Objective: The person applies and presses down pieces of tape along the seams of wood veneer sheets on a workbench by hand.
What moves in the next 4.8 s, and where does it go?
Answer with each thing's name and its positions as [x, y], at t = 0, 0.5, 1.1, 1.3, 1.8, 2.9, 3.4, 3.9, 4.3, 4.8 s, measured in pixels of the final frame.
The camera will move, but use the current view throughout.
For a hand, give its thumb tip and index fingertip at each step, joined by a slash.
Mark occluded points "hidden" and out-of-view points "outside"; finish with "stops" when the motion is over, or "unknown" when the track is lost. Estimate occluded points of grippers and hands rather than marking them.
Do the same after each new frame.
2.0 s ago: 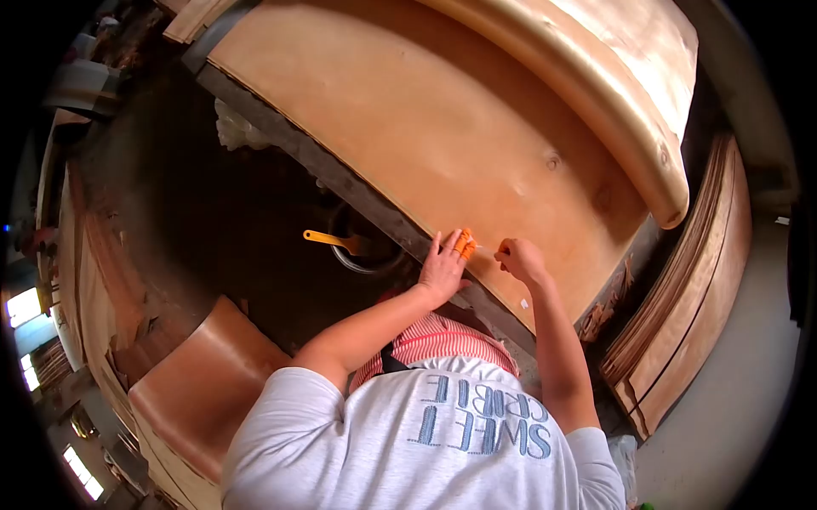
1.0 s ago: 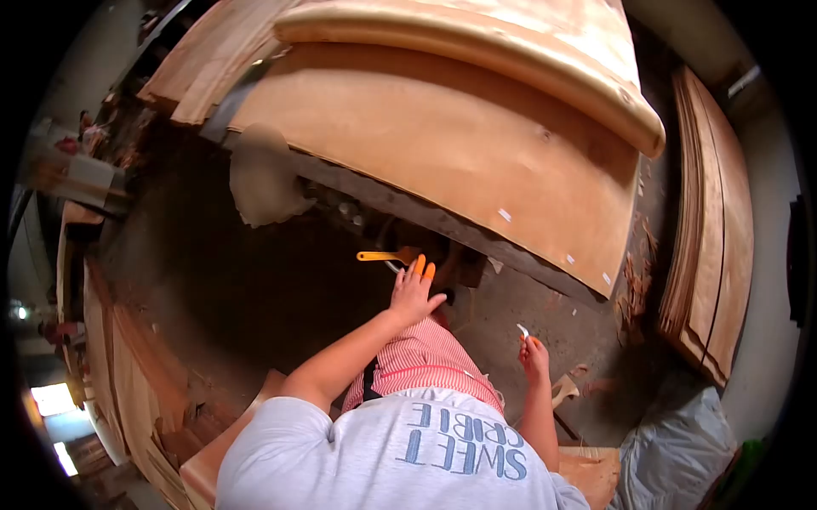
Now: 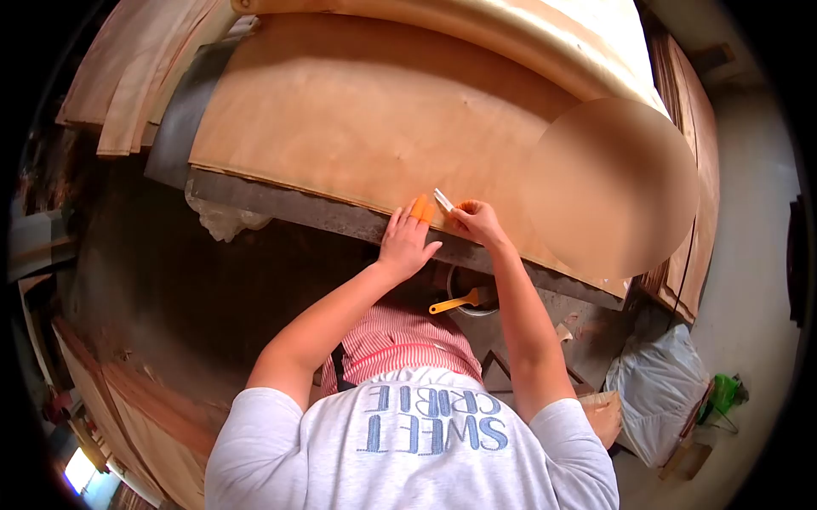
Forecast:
short white tape strip: [443, 200] [452, 204] [548, 217] [516, 244] [460, 305] [263, 167] [258, 165] [263, 166] [240, 160] [241, 158]
thin wood veneer sheet: [511, 32] [511, 32] [511, 32] [511, 32] [511, 32] [511, 32] [511, 32] [511, 32] [511, 32] outside
left hand: [439, 243]/[428, 207] [445, 246]/[437, 206] [445, 240]/[443, 200] [438, 232]/[436, 192] [302, 229]/[276, 198] [237, 200]/[237, 164] [240, 203]/[238, 170] [247, 195]/[239, 156] [223, 160]/[232, 146] outside
right hand: [453, 209]/[453, 214] [459, 204]/[462, 205] [542, 214]/[540, 217] [517, 248]/[513, 247] [459, 316]/[456, 306] [253, 159]/[259, 154] [249, 158]/[257, 155] [263, 155]/[275, 150] [357, 154]/[359, 158] [353, 183]/[355, 182]

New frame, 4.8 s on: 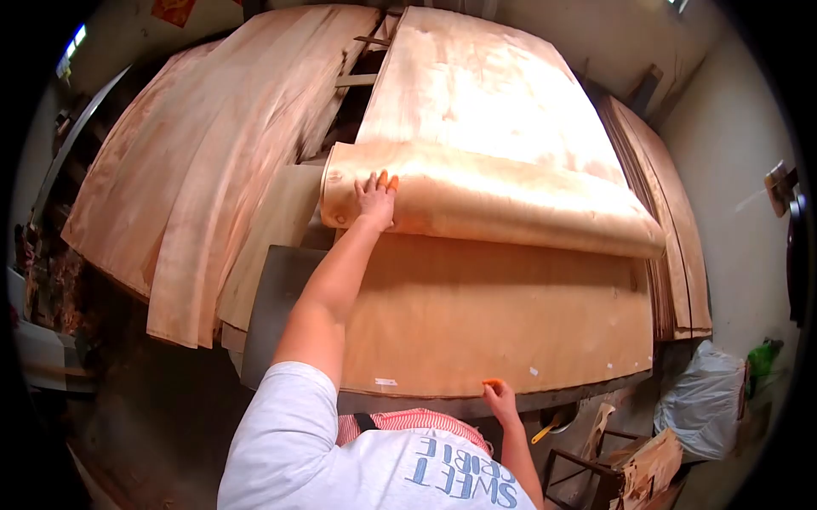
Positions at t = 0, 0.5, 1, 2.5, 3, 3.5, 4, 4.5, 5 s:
thin wood veneer sheet: [492, 201] [485, 216] [492, 224] [505, 305] [547, 332] [546, 325] [593, 322] [610, 315] [610, 315]
left hand: [392, 222]/[394, 177] [384, 277]/[383, 246] [390, 185]/[375, 163] [455, 435]/[446, 413] [609, 429]/[610, 411] [652, 351]/[640, 342] [632, 390]/[634, 370] [655, 359]/[650, 355] [762, 259]/[772, 249]
right hand: [486, 386]/[484, 383] [474, 378]/[470, 376] [468, 389]/[466, 387] [498, 464]/[495, 459] [535, 508]/[533, 505] [592, 479]/[589, 477] [637, 417]/[635, 416] [704, 285]/[705, 276] [728, 222]/[723, 218]

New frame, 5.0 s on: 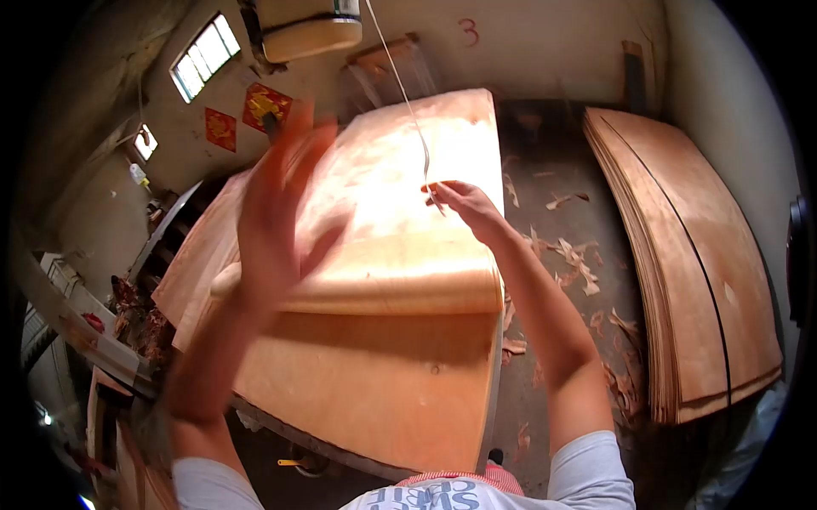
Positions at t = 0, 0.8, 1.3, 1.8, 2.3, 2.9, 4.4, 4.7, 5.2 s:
long white tape strip: [426, 172] [425, 190] [463, 260] [534, 363] [540, 389] [557, 421] [410, 457] stops
plastic jug tape dispenser: [306, 25] [282, 75] [294, 46] hidden hidden hidden hidden hidden hidden
left hand: [352, 211]/[328, 127] [309, 30]/[282, 31] outside [551, 345]/[561, 347] [561, 365]/[565, 362] [481, 413]/[476, 386] [407, 488]/[402, 462] stops
right hand: [438, 184]/[427, 187] [519, 297]/[518, 296] [531, 379]/[531, 377] [538, 440]/[534, 441] [556, 373]/[549, 351] [625, 390]/[621, 383] [412, 456]/[415, 460] [413, 457]/[417, 460] [418, 462]/[424, 464]

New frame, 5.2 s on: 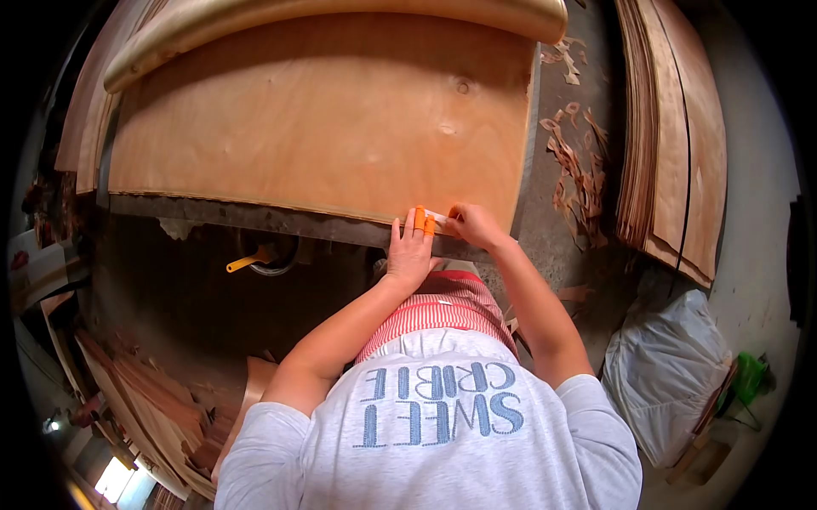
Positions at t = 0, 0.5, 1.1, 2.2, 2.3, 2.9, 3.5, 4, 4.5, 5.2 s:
long white tape strip: [437, 218] [412, 205] [385, 199] [534, 194] [545, 204] [626, 259] [467, 306] [324, 303] [266, 181] [274, 179]
left hand: [439, 261]/[429, 218] [420, 250]/[409, 215] [390, 234]/[366, 196] [453, 206]/[436, 163] [452, 206]/[436, 163] [437, 208]/[427, 167] [278, 299]/[268, 279] [256, 350]/[252, 335] [216, 270]/[217, 253] [266, 215]/[257, 175]
right hand: [447, 221]/[453, 224] [424, 207]/[423, 212] [394, 201]/[401, 196] [554, 149]/[544, 153] [595, 180]/[588, 174] [667, 273]/[662, 267] [472, 310]/[464, 305] [330, 309]/[329, 306] [265, 182]/[269, 185] [276, 175]/[282, 176]

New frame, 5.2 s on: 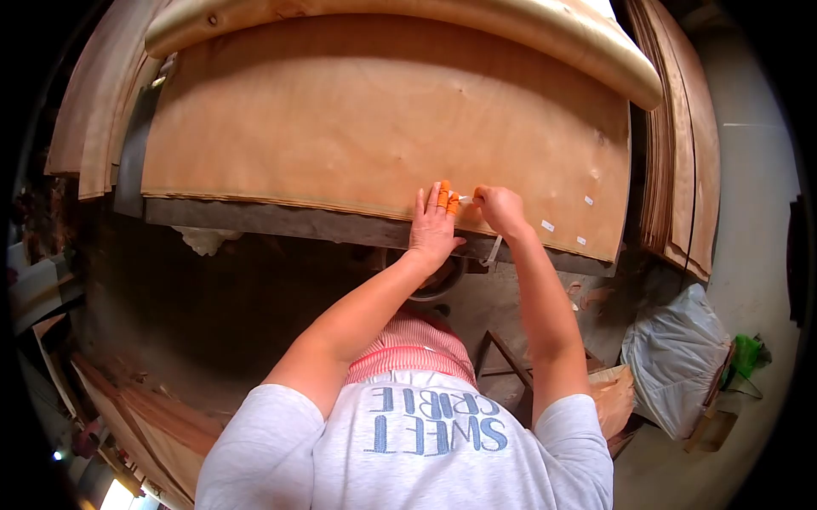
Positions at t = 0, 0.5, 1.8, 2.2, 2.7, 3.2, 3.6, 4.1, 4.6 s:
long white tape strip: [470, 201] [539, 271] [281, 281] [244, 188] [245, 188] [243, 186] [252, 188] [282, 202] [290, 160]
left hand: [463, 240]/[453, 195] [455, 239]/[451, 198] [228, 298]/[226, 276] [210, 239]/[210, 212] [237, 233]/[232, 195] [243, 227]/[235, 195] [250, 227]/[236, 186] [248, 226]/[238, 188] [248, 121]/[234, 94]
right hand: [477, 198]/[479, 200] [585, 239]/[581, 238] [262, 242]/[267, 245] [246, 185]/[252, 187] [244, 186]/[252, 188] [243, 187]/[254, 183] [247, 187]/[262, 184] [279, 148]/[288, 148] [279, 87]/[286, 92]

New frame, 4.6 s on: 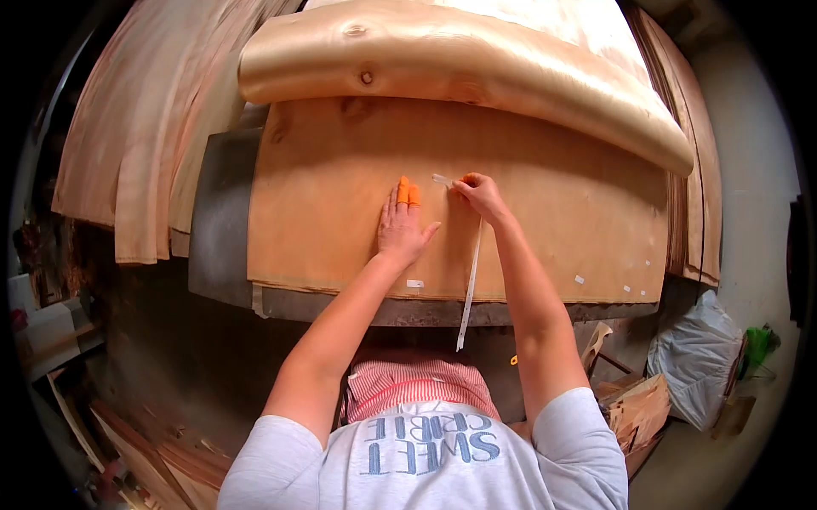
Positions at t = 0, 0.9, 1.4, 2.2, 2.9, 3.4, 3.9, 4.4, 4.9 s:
long white tape strip: [475, 261] [480, 261] [516, 227] [427, 266] [486, 279] [373, 320] [267, 272] [257, 263] [258, 262]
left hand: [435, 221]/[413, 186] [461, 222]/[452, 187] [456, 244]/[442, 208] [366, 312]/[343, 278] [371, 314]/[348, 278] [335, 318]/[325, 281] [272, 316]/[260, 286] [260, 299]/[244, 267] [265, 300]/[248, 265]
right hand: [454, 183]/[455, 188] [474, 190]/[475, 188] [554, 179]/[547, 180] [358, 278]/[367, 278] [512, 224]/[499, 217] [374, 326]/[372, 323] [269, 273]/[275, 275] [263, 263]/[272, 262] [262, 264]/[273, 261]

